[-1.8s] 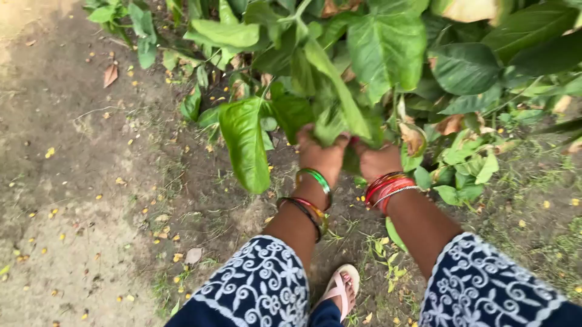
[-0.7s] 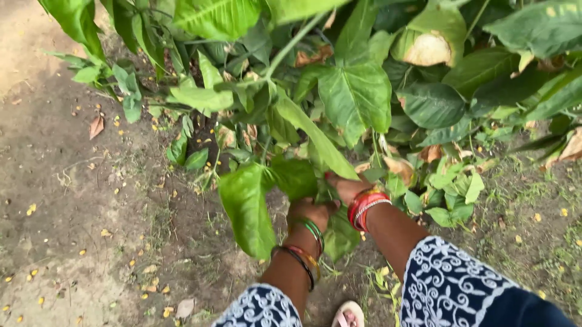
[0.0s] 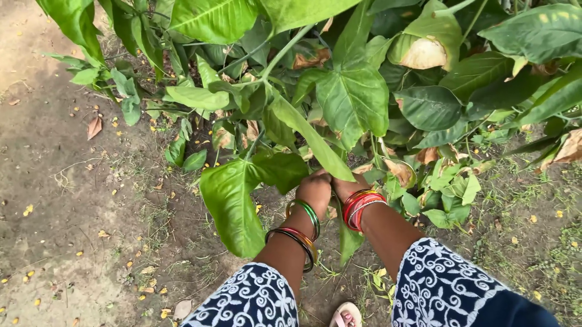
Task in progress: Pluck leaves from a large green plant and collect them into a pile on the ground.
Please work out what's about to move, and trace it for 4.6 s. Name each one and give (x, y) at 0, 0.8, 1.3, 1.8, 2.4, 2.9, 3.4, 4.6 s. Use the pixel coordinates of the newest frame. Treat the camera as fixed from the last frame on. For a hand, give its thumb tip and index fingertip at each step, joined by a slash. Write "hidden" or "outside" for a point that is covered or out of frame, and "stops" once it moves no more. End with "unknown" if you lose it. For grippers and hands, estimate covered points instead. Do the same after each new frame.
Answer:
light green pointed leaf: (349, 238) (345, 243) (399, 298) (370, 280) stops
left hand: (327, 176)/(335, 172) (335, 179)/(339, 177) (388, 234)/(368, 214) (396, 252)/(377, 235) (574, 231)/(576, 198) outside outside (576, 171)/(563, 122)
right hand: (328, 168)/(333, 164) (346, 187)/(348, 183) (413, 256)/(410, 243) (410, 277)/(406, 269) (571, 238)/outside outside outside outside

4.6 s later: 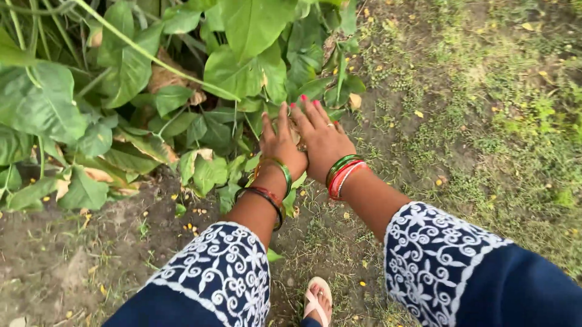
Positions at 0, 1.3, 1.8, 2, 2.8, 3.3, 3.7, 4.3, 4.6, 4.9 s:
half-withered brown and green leaf: (298, 141) (295, 164) (286, 158) (291, 160) (292, 172) (300, 170) (286, 165) (286, 182) (288, 201) (253, 262)
left hand: (310, 151)/(281, 100) (286, 134)/(284, 133) (279, 134)/(272, 126) (286, 131)/(273, 133) (279, 129)/(280, 133) (281, 135)/(281, 129) (275, 105)/(285, 108) (277, 105)/(281, 102) (268, 105)/(273, 106) (265, 103)/(271, 102)
right hand: (308, 153)/(293, 107) (292, 143)/(313, 116) (288, 132)/(289, 121) (296, 134)/(299, 119) (295, 135)/(300, 122) (285, 114)/(286, 115) (279, 114)/(282, 125) (284, 124)/(285, 132) (285, 150)/(285, 148) (263, 222)/(263, 223)

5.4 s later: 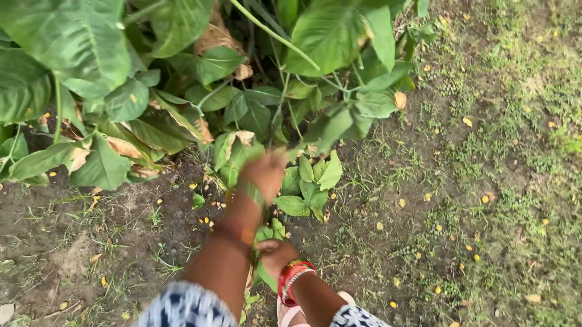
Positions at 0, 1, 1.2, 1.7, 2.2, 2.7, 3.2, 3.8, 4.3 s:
half-withered brown and green leaf: (256, 277) (227, 317) (227, 317) (227, 317) (227, 317) (227, 317) (227, 317) hidden hidden
left hand: (283, 155)/(281, 155) (295, 211)/(285, 200) (298, 132)/(281, 141) outside outside outside outside unknown
right hand: (259, 256)/(259, 256) (317, 211)/(326, 185) (364, 138)/(385, 92) outside outside outside outside unknown

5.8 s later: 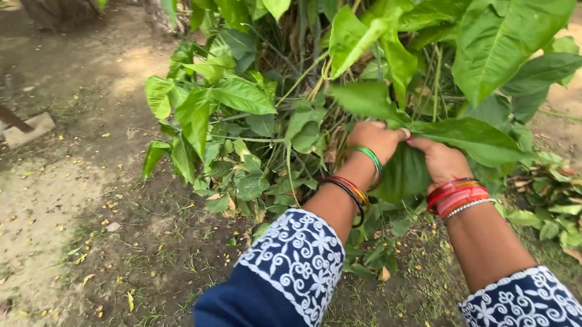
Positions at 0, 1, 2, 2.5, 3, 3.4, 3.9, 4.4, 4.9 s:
broad dark green leaf: (400, 174) (387, 190) (376, 200) (374, 197) (385, 197) (384, 197) (378, 202) (369, 208) (355, 213)
left hand: (407, 131)/(387, 131) (404, 141)/(380, 146) (387, 149)/(361, 157) (380, 152)/(368, 153) (390, 152)/(364, 155) (387, 154)/(366, 161) (388, 150)/(365, 162) (394, 152)/(383, 162) (377, 172)/(369, 180)
right hand: (411, 138)/(409, 143) (397, 154)/(402, 145) (383, 163)/(385, 155) (380, 160)/(381, 156) (390, 155)/(390, 147) (389, 155)/(393, 148) (387, 160)/(392, 177) (396, 173)/(387, 168) (372, 183)/(371, 181)

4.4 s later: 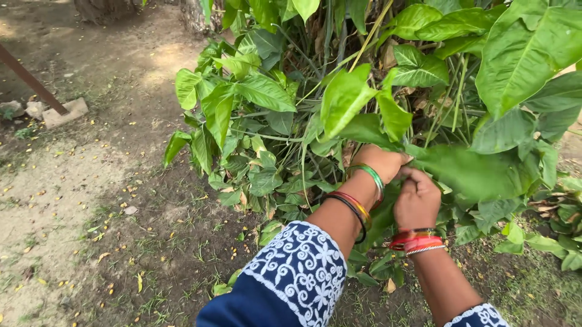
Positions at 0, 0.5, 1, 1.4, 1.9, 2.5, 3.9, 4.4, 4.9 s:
broad dark green leaf: (382, 211) (367, 216) (314, 251) (310, 259) (303, 261) (300, 267) hidden hidden hidden
small green leaf with brown edge: hidden hidden hidden hidden hidden (344, 248) hidden (349, 285) (347, 302)
left hand: (412, 157)/(401, 167) (394, 177)/(385, 184) (330, 194)/(320, 198) (315, 221)/(314, 227) (296, 245)/(299, 235) (292, 262)/(288, 250) (336, 261)/(332, 260) (348, 268)/(350, 268) (341, 272)/(340, 271)
right hand: (413, 178)/(404, 173) (387, 187)/(387, 186) (316, 216)/(317, 213) (315, 218)/(318, 218) (302, 245)/(305, 233) (299, 261)/(303, 256) (354, 266)/(355, 265) (352, 265)/(352, 269) (354, 264)/(358, 267)

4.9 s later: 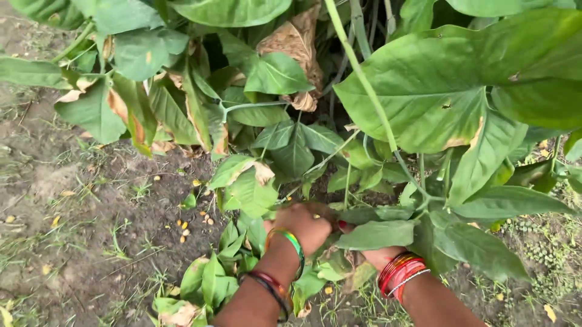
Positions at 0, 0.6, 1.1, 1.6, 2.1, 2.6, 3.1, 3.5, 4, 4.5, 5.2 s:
small green leaf with brown edge: (346, 263) (346, 247) (335, 235) (336, 232) (301, 264) hidden hidden hidden hidden hidden hidden
pile of green leaves: (235, 268) (235, 268) (235, 268) (235, 268) (235, 268) (261, 237) (287, 246) stops
small dark green veined leaf: (274, 136) (274, 136) (274, 136) (274, 136) (274, 136) (274, 136) (274, 136) (269, 134) (265, 131) (258, 173) (234, 187)
left hand: (331, 218)/(326, 214) (344, 199)/(345, 198) (338, 186)/(344, 185) (344, 185)/(344, 186) (303, 230)/(302, 234) (249, 244)/(230, 230) (298, 134)/(240, 92) (291, 110)/(266, 88) (284, 159)/(269, 157) (276, 231)/(275, 210) (258, 179)/(240, 160)
right hand: (341, 195)/(346, 197) (352, 203)/(355, 199) (346, 190)/(348, 189) (346, 188)/(349, 188) (308, 234)/(304, 231) (271, 240)/(291, 219) (307, 134)/(331, 88) (298, 114)/(325, 71) (293, 135)/(301, 129) (294, 182)/(294, 183) (284, 185)/(275, 184)

